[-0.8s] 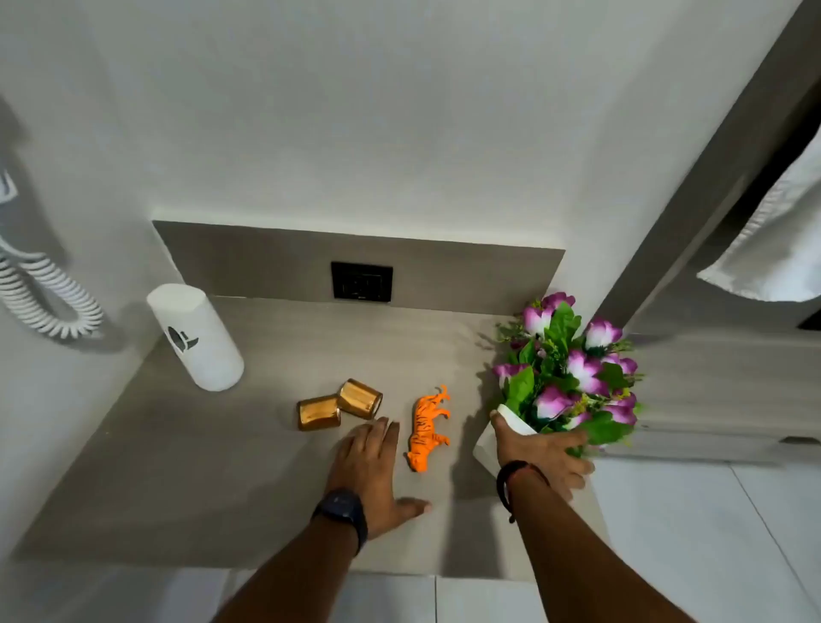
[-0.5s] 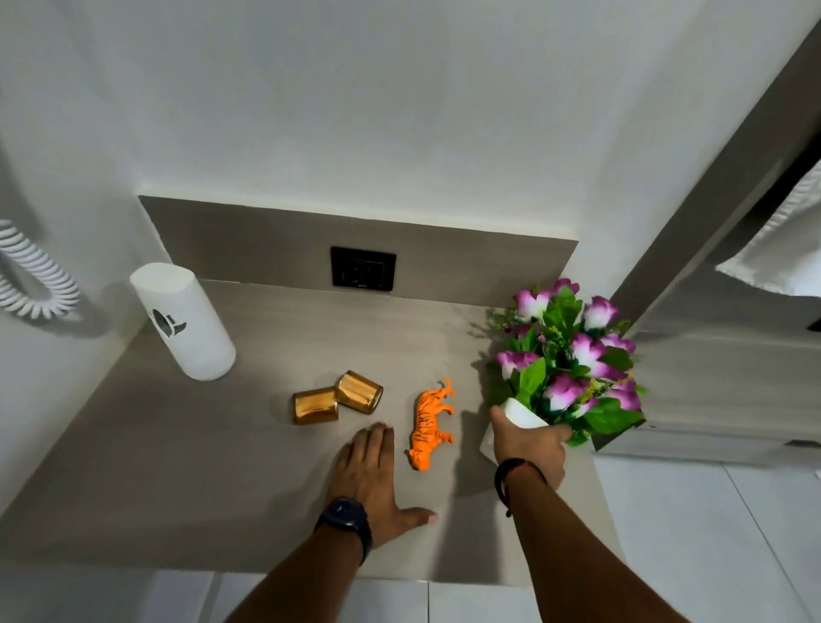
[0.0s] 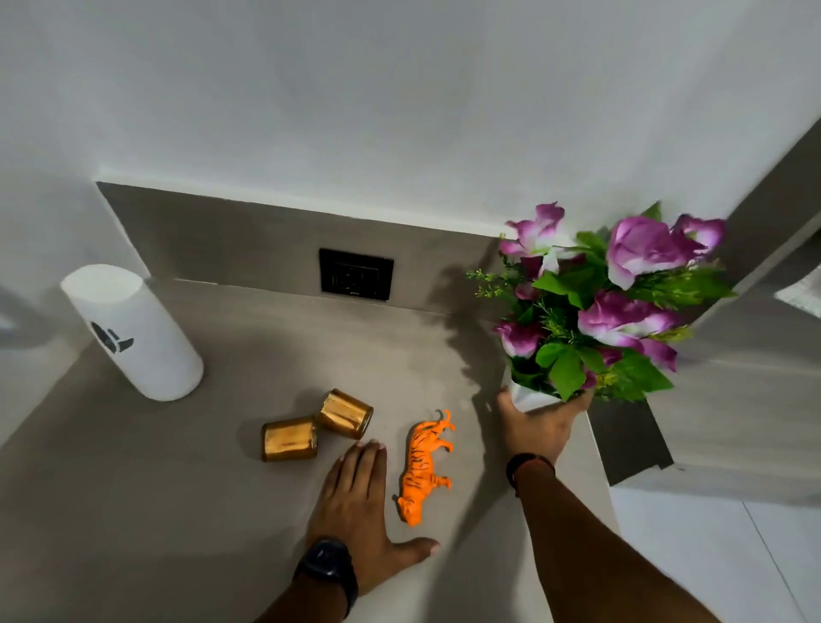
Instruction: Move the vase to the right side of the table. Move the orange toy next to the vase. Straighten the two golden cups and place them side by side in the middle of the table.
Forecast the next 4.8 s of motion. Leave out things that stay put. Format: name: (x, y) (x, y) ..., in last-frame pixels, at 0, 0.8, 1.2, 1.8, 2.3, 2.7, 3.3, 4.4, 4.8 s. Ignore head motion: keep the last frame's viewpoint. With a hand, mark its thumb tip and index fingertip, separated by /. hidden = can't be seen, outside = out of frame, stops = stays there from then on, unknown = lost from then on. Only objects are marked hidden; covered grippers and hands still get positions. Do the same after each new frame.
white vase with purple flowers: (584, 321) (568, 304) stops
orange toy tiger: (422, 466) (422, 466) (411, 468) (457, 421) (463, 398) stops
golden candle cup: (290, 439) (290, 439) (290, 439) (290, 439) (290, 439) (290, 439) (306, 388) (322, 346) (322, 346)
golden candle cup: (345, 414) (345, 414) (345, 414) (345, 414) (345, 414) (345, 414) (361, 364) (373, 341) (371, 347)
left hand: (437, 543)/(379, 441) (439, 543)/(380, 437) (436, 548)/(383, 441) (437, 542)/(380, 437) (437, 538)/(380, 436) (386, 501)/(351, 439) (308, 404)/(300, 380) (298, 380)/(260, 363) (206, 387)/(120, 392)
right hand: (503, 388)/(589, 378) (482, 394)/(537, 394) (389, 452)/(435, 424) (443, 394)/(449, 396) (456, 368)/(454, 390) (377, 377)/(394, 351) (336, 380)/(358, 357) (304, 369)/(339, 326) (216, 439)/(241, 383)

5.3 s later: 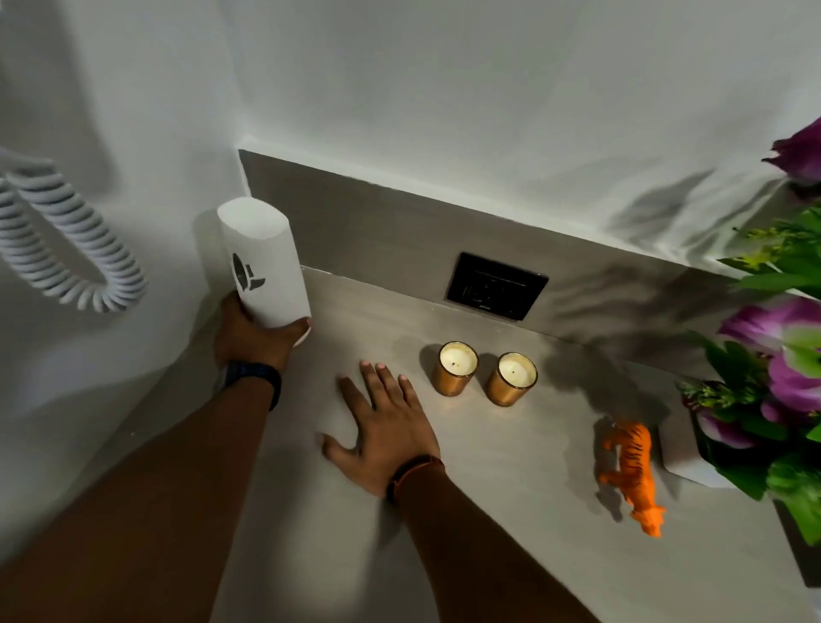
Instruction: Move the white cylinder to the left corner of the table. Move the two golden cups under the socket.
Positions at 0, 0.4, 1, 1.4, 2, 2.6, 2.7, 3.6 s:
white vase with purple flowers: (763, 392) (763, 392) (763, 392) (763, 392) (763, 392) (763, 392) (763, 392) (797, 348)
orange toy tiger: (634, 473) (634, 473) (634, 473) (634, 473) (634, 473) (634, 473) (634, 473) (614, 389)
golden candle cup: (454, 369) (454, 369) (454, 369) (458, 365) (439, 304) stops
golden candle cup: (511, 379) (511, 379) (511, 379) (515, 377) (521, 329) stops
white cylinder with leaf logo: (264, 270) (278, 227) stops
left hand: (312, 320)/(252, 290) (317, 277)/(262, 250) (399, 359)/(360, 320) (475, 389)/(448, 348) (454, 322)/(434, 295) (555, 384)/(514, 364) (600, 413)/(553, 396) (633, 389)/(599, 395)
right hand: (321, 432)/(342, 370) (322, 429)/(342, 367) (418, 408)/(453, 380) (488, 386)/(532, 368) (498, 337)/(531, 322) (602, 386)/(613, 402) (642, 430)/(651, 460) (678, 425)/(685, 433)

